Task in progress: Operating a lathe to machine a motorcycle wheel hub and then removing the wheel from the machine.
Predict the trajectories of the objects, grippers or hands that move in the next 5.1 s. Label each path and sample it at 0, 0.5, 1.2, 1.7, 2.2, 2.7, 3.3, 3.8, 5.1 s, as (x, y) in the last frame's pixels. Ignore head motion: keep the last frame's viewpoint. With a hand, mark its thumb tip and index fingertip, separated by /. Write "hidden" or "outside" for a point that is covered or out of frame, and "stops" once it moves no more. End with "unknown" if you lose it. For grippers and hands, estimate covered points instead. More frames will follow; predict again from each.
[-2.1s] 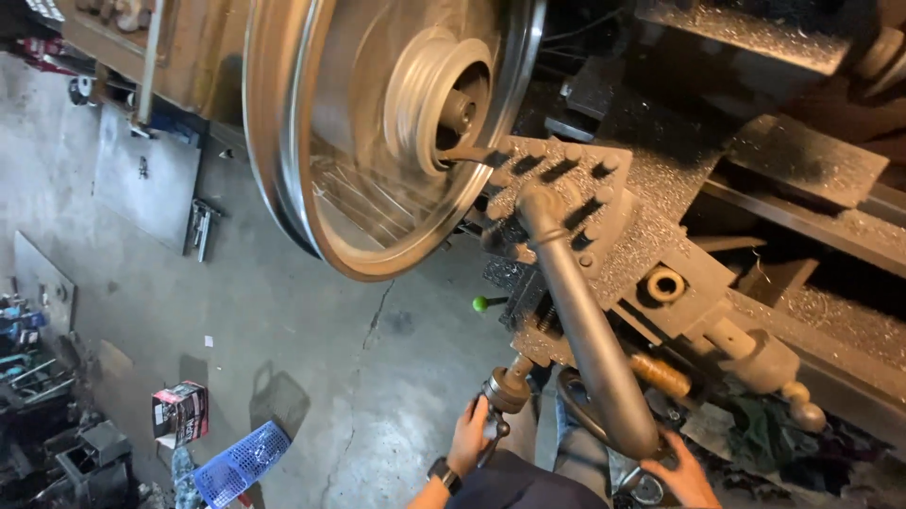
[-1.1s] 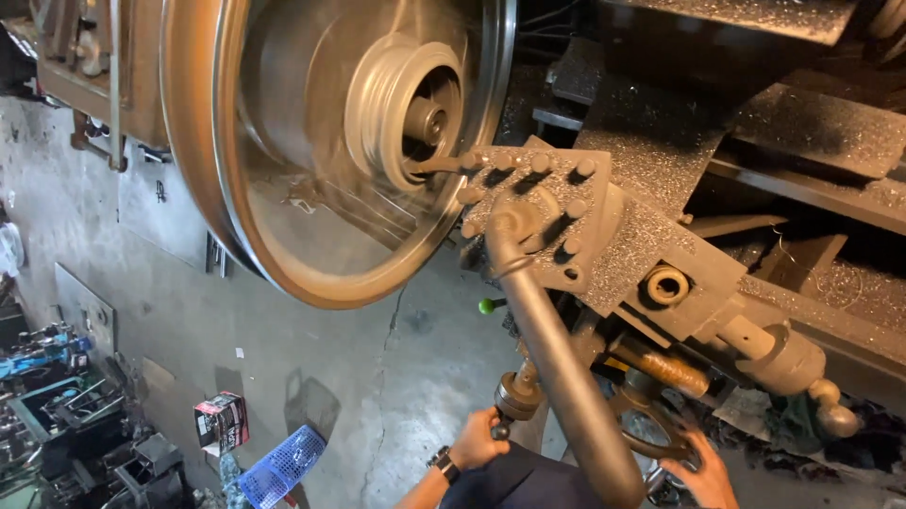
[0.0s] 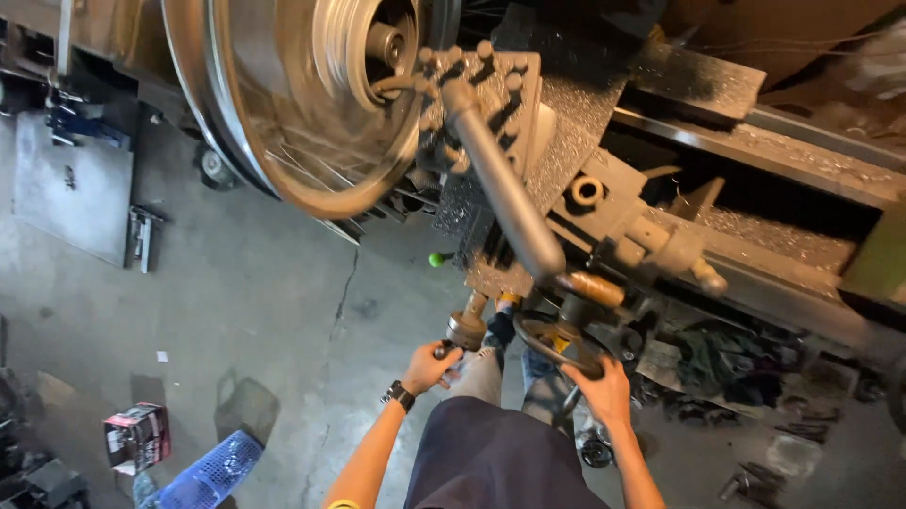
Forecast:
left hand: (461, 352)/(457, 358) (466, 347)/(464, 359) (458, 351)/(447, 342) (459, 352)/(446, 342) (459, 349)/(441, 340) (461, 353)/(440, 340) (469, 368)/(451, 353) (461, 370)/(464, 354) (466, 357)/(454, 344)
right hand: (565, 368)/(596, 360) (562, 370)/(595, 363) (600, 345)/(611, 356) (604, 344)/(608, 350) (602, 341)/(601, 345) (600, 338)/(595, 342) (578, 377)/(602, 365) (575, 371)/(593, 355) (595, 347)/(598, 349)

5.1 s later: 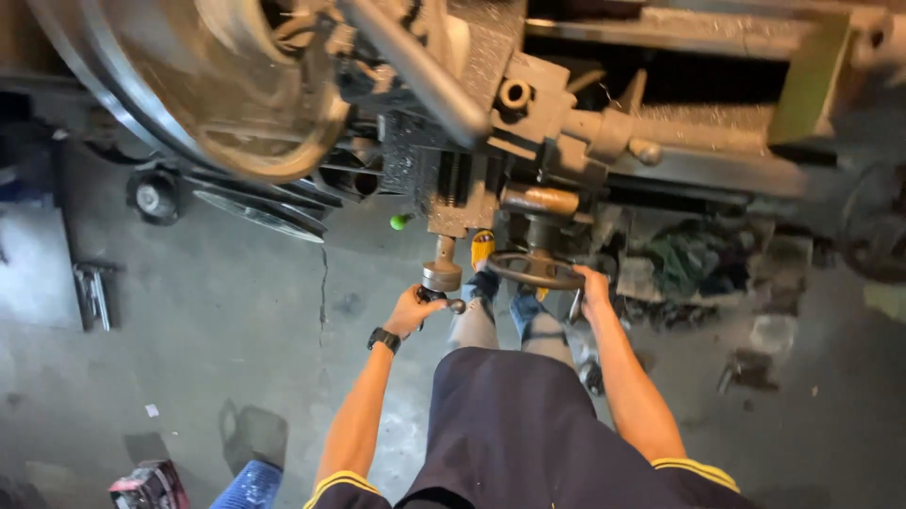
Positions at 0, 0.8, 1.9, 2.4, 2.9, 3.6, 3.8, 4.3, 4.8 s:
large carriage handwheel: (535, 270) (536, 267) (544, 270) (544, 270) (544, 270) (551, 273) (569, 286) (589, 284) (596, 283)
small lathe switch lever: hidden hidden hidden (218, 159) (163, 164) stops
left hand: (450, 300)/(435, 293) (452, 296)/(417, 294) (347, 276)/(346, 287) (223, 159)/(216, 150) (304, 310)/(301, 316) (328, 282)/(329, 291) (328, 290)/(329, 302) (342, 295)/(348, 302) (340, 291)/(340, 300)
right hand: (569, 262)/(573, 266) (572, 257)/(575, 264) (605, 300)/(610, 316) (551, 355)/(561, 361) (554, 317)/(581, 320) (533, 314)/(548, 319) (565, 303)/(575, 308) (559, 293)/(569, 303) (544, 302)/(554, 304)

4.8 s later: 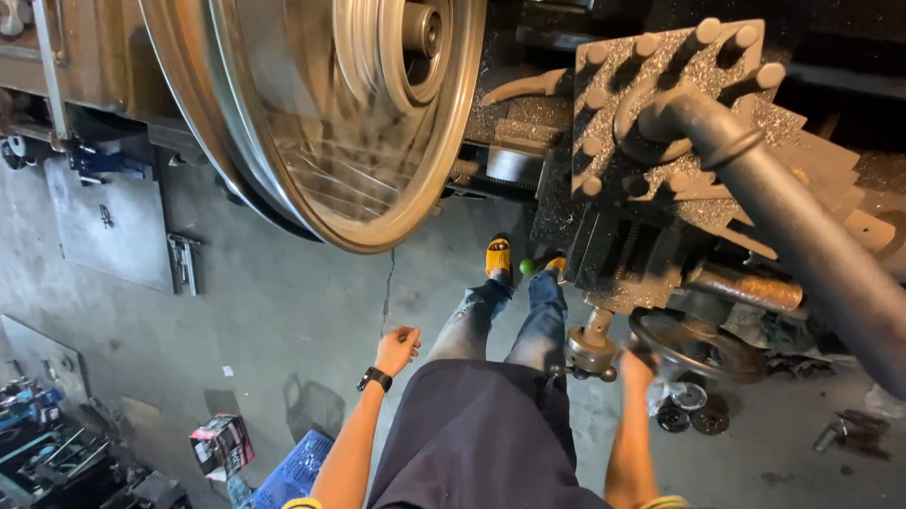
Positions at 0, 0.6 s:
right hand: (631, 356)/(641, 358) (655, 346)/(658, 354)

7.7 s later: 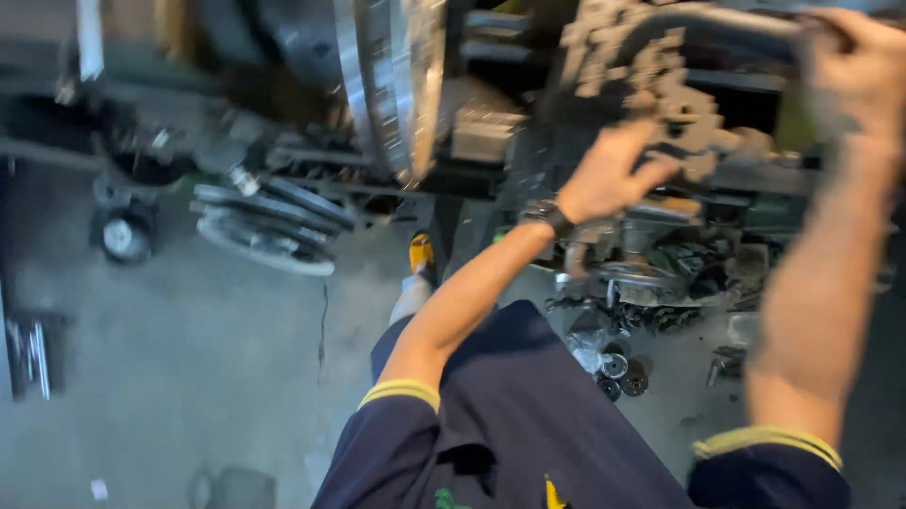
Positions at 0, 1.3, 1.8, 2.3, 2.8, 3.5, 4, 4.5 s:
wire-spoked motorcycle wheel: (396, 71) (396, 71) outside (317, 30) (317, 30) (362, 2) outside outside
lathe tool post with long locking lever: (630, 57) (618, 2) stops
T-handle chuck key: hidden (352, 155) (228, 236) outside outside outside outside outside
left hand: (676, 161)/(664, 153) (354, 189)/(342, 181) (234, 268)/(218, 265) outside outside outside outside outside/(203, 5)

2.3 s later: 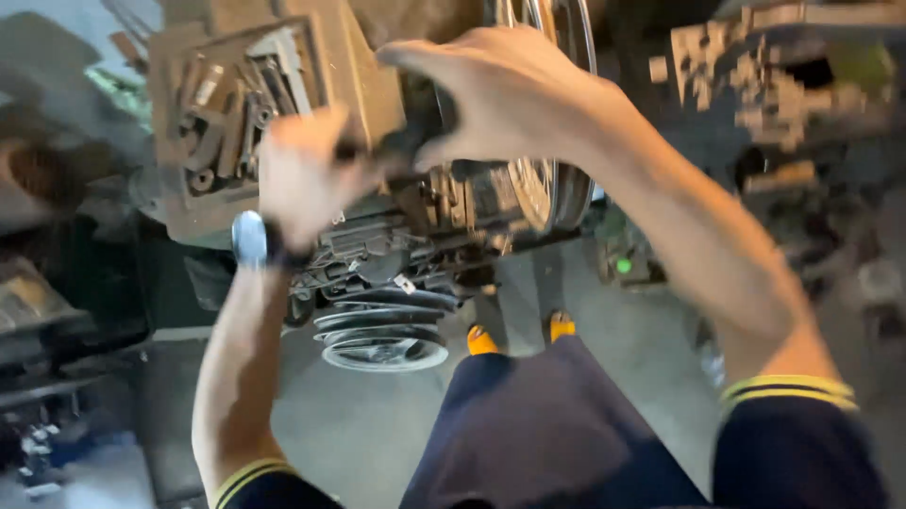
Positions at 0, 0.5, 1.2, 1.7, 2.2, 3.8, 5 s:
wire-spoked motorcycle wheel: (555, 163) (555, 163) (602, 135) (644, 110) (658, 58) (564, 53) (551, 51)
T-handle chuck key: (389, 146) (418, 51) (427, 61) (429, 85) (431, 110) hidden (474, 54)
left hand: (403, 159)/(370, 156) (425, 64)/(377, 62) (396, 106)/(355, 148) (407, 141)/(397, 135) (463, 141)/(448, 182) unknown
right hand: (429, 167)/(400, 60) (467, 47)/(464, 59) unknown

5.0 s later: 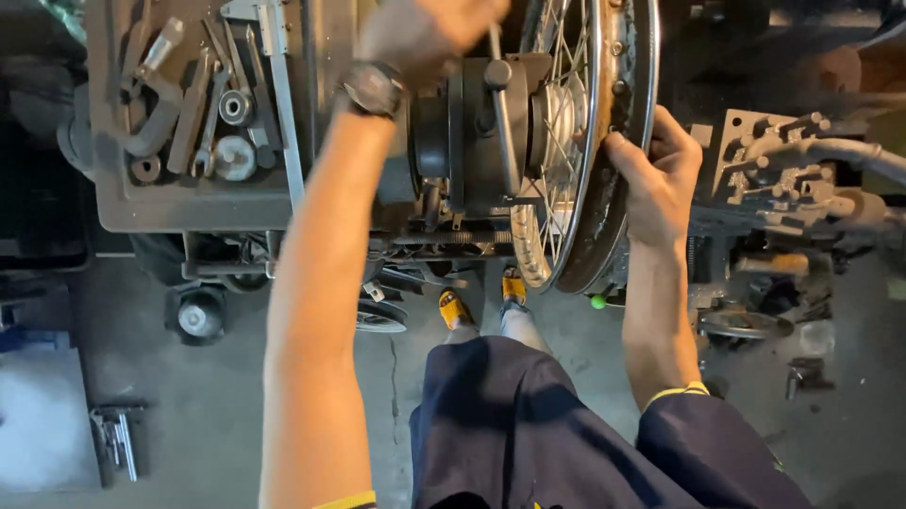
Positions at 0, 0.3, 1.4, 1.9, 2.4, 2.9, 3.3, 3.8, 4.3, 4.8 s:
wire-spoked motorcycle wheel: (587, 127) (590, 128) (679, 343) (570, 440) (559, 443) (531, 355) (500, 358) (375, 383) (323, 349) (320, 335)
T-handle chuck key: (498, 78) (486, 77) (533, 232) (466, 210) (459, 236) hidden hidden hidden hidden hidden
left hand: (513, 16)/(508, 31) (384, 14)/(395, 17) (508, 291)/(502, 272) (475, 229)/(469, 234) (464, 377)/(454, 379) outside outside outside outside outside
right hand: (609, 131)/(606, 123) (614, 125)/(608, 124) (769, 462)/(748, 413) (604, 484)/(598, 480) (591, 445)/(588, 452) (570, 388)/(558, 391) (536, 389)/(527, 372) (404, 389)/(408, 397) (346, 349)/(341, 341) (336, 335)/(335, 332)

